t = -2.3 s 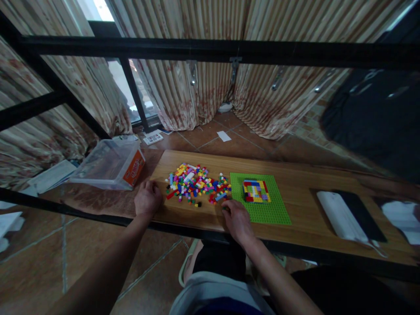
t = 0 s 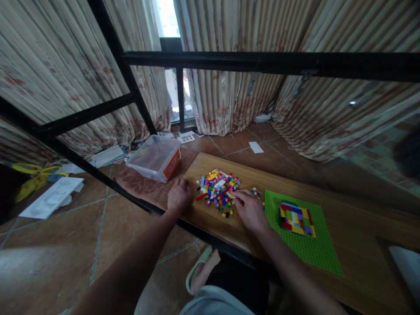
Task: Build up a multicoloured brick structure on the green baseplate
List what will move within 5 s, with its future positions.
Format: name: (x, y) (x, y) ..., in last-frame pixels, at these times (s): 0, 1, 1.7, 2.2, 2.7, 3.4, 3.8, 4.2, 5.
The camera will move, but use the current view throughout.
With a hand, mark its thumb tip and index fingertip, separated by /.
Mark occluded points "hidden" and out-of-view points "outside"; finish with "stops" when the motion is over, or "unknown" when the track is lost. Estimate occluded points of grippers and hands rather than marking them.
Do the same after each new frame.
small lilac brick: hidden hidden (253, 220) (249, 216) (248, 209) (249, 205) (281, 231) (321, 238) (304, 219)
right hand: (236, 198)/(229, 195) (247, 198)/(243, 196) (253, 220)/(251, 220) (249, 217)/(246, 218) (249, 211)/(245, 209) (251, 209)/(246, 206) (286, 230)/(280, 226) (325, 240)/(319, 239) (308, 220)/(304, 217)

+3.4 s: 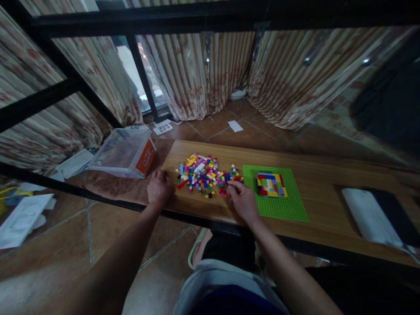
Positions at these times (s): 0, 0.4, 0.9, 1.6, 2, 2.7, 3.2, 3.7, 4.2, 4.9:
small lilac brick: (228, 183) (257, 199) (290, 197) (276, 184) (272, 186) (267, 186) (267, 186) hidden hidden hidden
right hand: (229, 186)/(226, 184) (260, 197)/(257, 195) (293, 198)/(289, 198) (279, 184)/(277, 183) (275, 188)/(272, 187) (267, 185)/(267, 184) (267, 183)/(268, 183) (264, 186)/(264, 182) (225, 189)/(223, 188) (241, 191)/(238, 187)

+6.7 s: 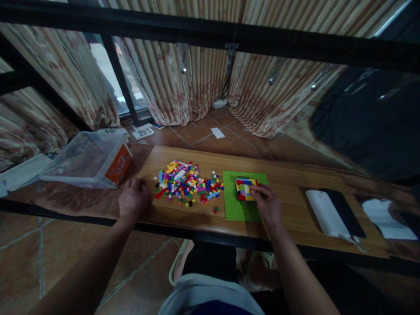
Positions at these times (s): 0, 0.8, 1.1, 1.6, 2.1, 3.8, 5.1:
small red brick: (215, 210) (215, 210) (215, 210) (214, 211) (216, 203) (252, 193) hidden
left hand: (144, 186)/(143, 182) (143, 185)/(143, 183) (143, 186)/(144, 183) (143, 186)/(144, 183) (144, 187)/(144, 184) (144, 187)/(144, 183) (145, 194)/(149, 189)
right hand: (253, 191)/(251, 188) (252, 188)/(252, 188) (258, 194)/(260, 191) (216, 212)/(211, 210) (220, 204)/(215, 204) (253, 193)/(250, 193) unknown

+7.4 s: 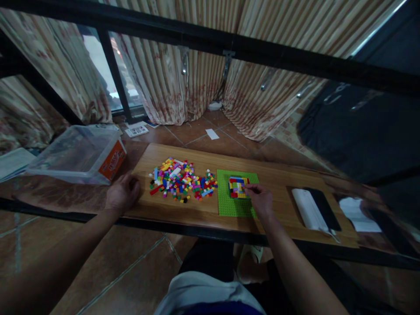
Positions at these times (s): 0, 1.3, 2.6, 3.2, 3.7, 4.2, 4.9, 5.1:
small light grey brick: hidden hidden (215, 197) (213, 195) (211, 199) (206, 191) (212, 192) (224, 195)
right hand: (245, 187)/(246, 188) (201, 192)/(192, 189) (217, 193)/(214, 196) (212, 195)/(209, 195) (210, 197)/(206, 198) (206, 193)/(201, 190) (214, 196)/(210, 191) (225, 198)/(222, 194)

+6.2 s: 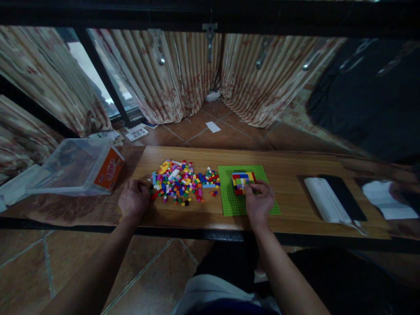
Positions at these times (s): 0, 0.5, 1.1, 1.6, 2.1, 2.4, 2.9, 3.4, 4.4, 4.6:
small light grey brick: (247, 184) (247, 184) (251, 185) (250, 183) (249, 182) (249, 182) (262, 182) (259, 188) (253, 181) (251, 181)
right hand: (249, 185)/(250, 186) (249, 186)/(251, 186) (252, 184)/(252, 184) (251, 183)/(250, 184) (250, 181)/(253, 181) (248, 180)/(252, 180) (263, 182)/(262, 182) (261, 188)/(260, 186) (253, 180)/(253, 181) (250, 180)/(253, 181)

